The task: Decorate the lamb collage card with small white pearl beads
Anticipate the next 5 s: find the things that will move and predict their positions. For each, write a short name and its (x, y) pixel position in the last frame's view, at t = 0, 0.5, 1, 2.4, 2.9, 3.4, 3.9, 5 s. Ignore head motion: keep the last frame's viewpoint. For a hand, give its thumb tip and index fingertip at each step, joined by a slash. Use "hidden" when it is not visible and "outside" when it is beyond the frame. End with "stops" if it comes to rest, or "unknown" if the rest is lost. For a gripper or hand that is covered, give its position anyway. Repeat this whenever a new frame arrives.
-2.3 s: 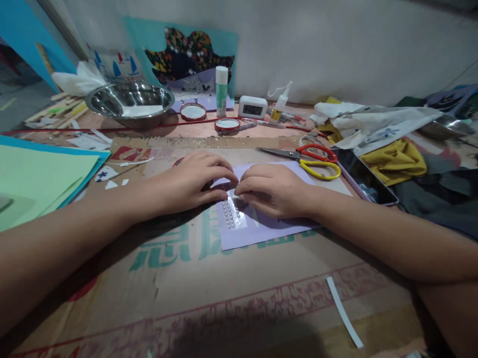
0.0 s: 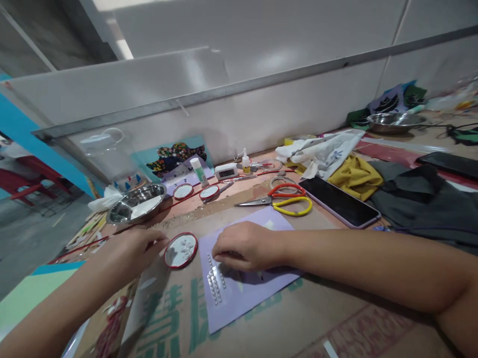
small white pearl bead: hidden hidden hidden hidden hidden hidden (213, 244) (218, 257)
left hand: (165, 239)/(167, 247) (160, 238)/(169, 236) (176, 244)/(183, 244) (177, 246)/(180, 250) unknown
right hand: (219, 261)/(217, 264) (218, 261)/(216, 263) (217, 260)/(217, 263) (216, 260)/(215, 263) (218, 261)/(216, 263) (218, 261)/(217, 262) (213, 248)/(209, 241) (216, 258)/(211, 256)

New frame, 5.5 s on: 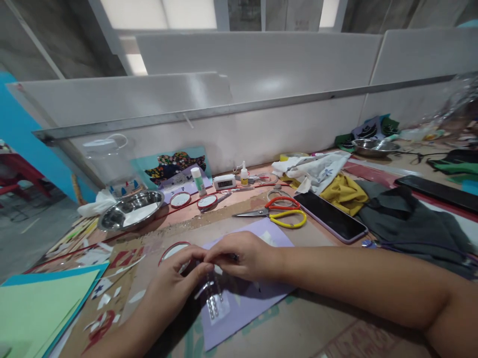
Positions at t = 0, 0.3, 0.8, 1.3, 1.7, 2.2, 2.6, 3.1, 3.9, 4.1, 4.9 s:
small white pearl bead: (209, 263) (209, 258) (209, 255) (209, 258) (210, 253) (212, 254) (210, 258) (212, 260) (210, 262) stops
left hand: (213, 261)/(214, 264) (211, 260)/(215, 262) (207, 256)/(214, 263) (207, 258)/(210, 272) (208, 255)/(215, 262) (210, 256)/(212, 268) (207, 260)/(204, 277) (212, 266)/(213, 276) (207, 267)/(210, 282) (206, 267)/(209, 281) (209, 267)/(215, 276)
right hand: (214, 264)/(204, 266) (214, 263)/(207, 264) (214, 261)/(211, 257) (215, 261)/(212, 258) (214, 259)/(213, 254) (215, 257)/(213, 254) (212, 259)/(212, 260) stops

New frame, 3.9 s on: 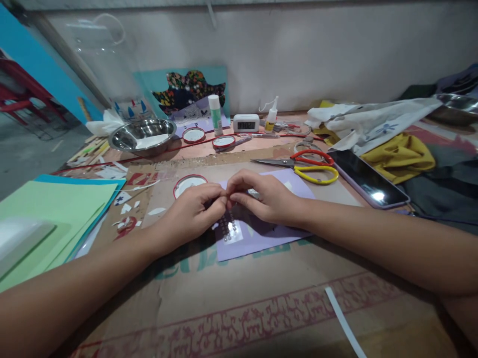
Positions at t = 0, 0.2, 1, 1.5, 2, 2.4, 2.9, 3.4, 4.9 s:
small white pearl bead: (228, 196) (228, 196) (228, 197) (229, 197) (227, 197) (225, 197) (227, 193) (226, 193) (231, 185)
left hand: (225, 200)/(225, 213) (223, 199)/(224, 212) (227, 200)/(231, 210) (227, 198)/(227, 211) (224, 200)/(224, 212) (223, 199)/(223, 212) (225, 198)/(223, 211) (226, 196)/(230, 207) (157, 153)/(166, 160)
right hand: (234, 198)/(230, 196) (234, 196)/(230, 196) (231, 199)/(230, 194) (234, 195)/(231, 195) (230, 201)/(227, 198) (229, 200)/(228, 197) (232, 196)/(227, 193) (232, 197)/(227, 197) (235, 187)/(235, 189)

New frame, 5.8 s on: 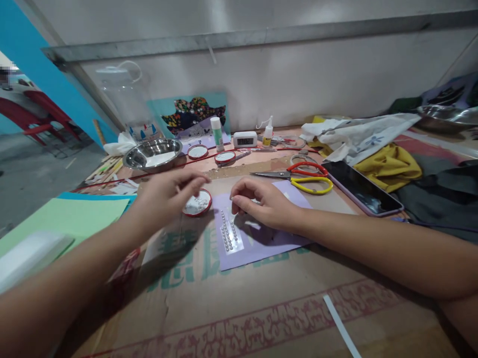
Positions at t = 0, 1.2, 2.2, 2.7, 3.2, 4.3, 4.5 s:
left hand: (203, 182)/(205, 185) (227, 205)/(230, 214) (215, 193)/(217, 183) (167, 179)/(170, 177) (225, 211)/(232, 203) (225, 219)/(233, 212) (225, 218)/(233, 213)
right hand: (234, 200)/(233, 202) (231, 206)/(230, 204) (236, 197)/(231, 197) (232, 200)/(231, 200) (231, 215)/(229, 218) (234, 220)/(232, 223) (237, 221)/(233, 224)

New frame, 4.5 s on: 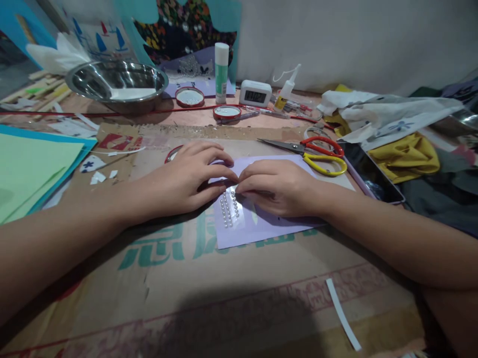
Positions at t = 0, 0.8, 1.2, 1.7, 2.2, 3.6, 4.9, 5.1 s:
left hand: (226, 189)/(235, 183) (225, 180)/(230, 169) (179, 143)/(181, 149) (188, 162)/(186, 169) unknown
right hand: (244, 194)/(237, 197) (242, 196)/(232, 198) (239, 189)/(234, 193) (240, 192)/(232, 193) (241, 191)/(234, 193) (239, 177)/(232, 179) (235, 177)/(237, 185) (237, 179)/(237, 182)

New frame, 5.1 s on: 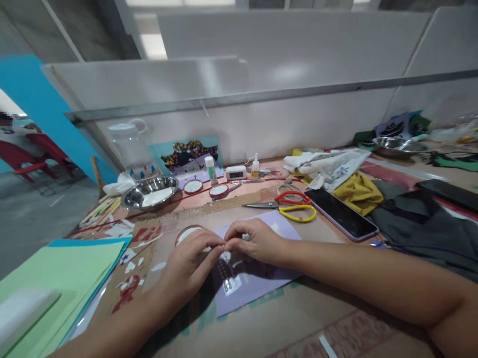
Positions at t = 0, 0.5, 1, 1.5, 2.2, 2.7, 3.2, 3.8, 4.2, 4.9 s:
small white pearl bead: (224, 246) (221, 247) (223, 250) (222, 250) (224, 253) (225, 261) (223, 257) (225, 252) stops
left hand: (221, 247)/(226, 251) (223, 246)/(223, 251) (225, 248)/(223, 253) (224, 249)/(226, 253) (222, 253)/(222, 268) (221, 264)/(219, 276) (220, 258)/(220, 273) (222, 255)/(222, 269) (220, 251)/(221, 267) (221, 252)/(217, 270)
right hand: (221, 248)/(224, 249) (225, 249)/(217, 250) (226, 251)/(220, 250) (229, 252)/(221, 252) (226, 251)/(227, 252) (226, 260)/(228, 259) (226, 258)/(225, 255) (227, 250)/(227, 251) stops

